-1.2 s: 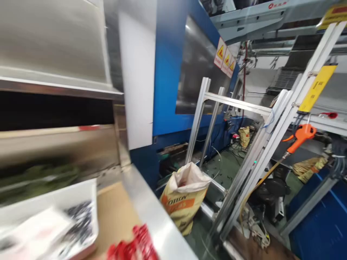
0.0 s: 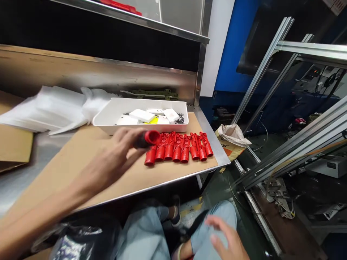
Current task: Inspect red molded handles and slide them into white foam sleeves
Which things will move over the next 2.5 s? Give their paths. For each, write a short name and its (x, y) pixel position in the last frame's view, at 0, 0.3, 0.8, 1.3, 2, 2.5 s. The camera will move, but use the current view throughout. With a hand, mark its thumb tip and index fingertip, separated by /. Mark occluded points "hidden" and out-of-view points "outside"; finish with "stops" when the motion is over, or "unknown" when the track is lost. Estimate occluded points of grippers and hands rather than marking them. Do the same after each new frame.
red molded handle with black grip: (144, 139) (192, 210) (183, 204) (168, 195) (165, 206) (158, 199)
left hand: (149, 147)/(150, 133) (196, 217)/(195, 202) (181, 224)/(174, 182) (178, 198)/(175, 189) (185, 206)/(175, 201) (173, 197)/(168, 190)
right hand: (211, 236)/(206, 220) (194, 219)/(198, 191) (216, 203)/(222, 181) (199, 216)/(198, 210) (199, 212)/(193, 200) (194, 211)/(192, 201)

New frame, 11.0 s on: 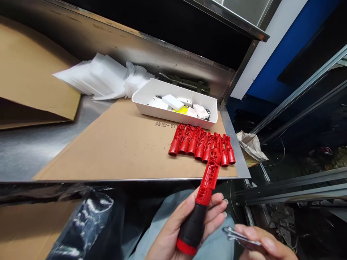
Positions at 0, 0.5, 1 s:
red molded handle with black grip: (202, 199) (200, 203) (131, 193)
left hand: (204, 196)/(212, 193) (202, 196)/(205, 188) (129, 191)/(137, 188)

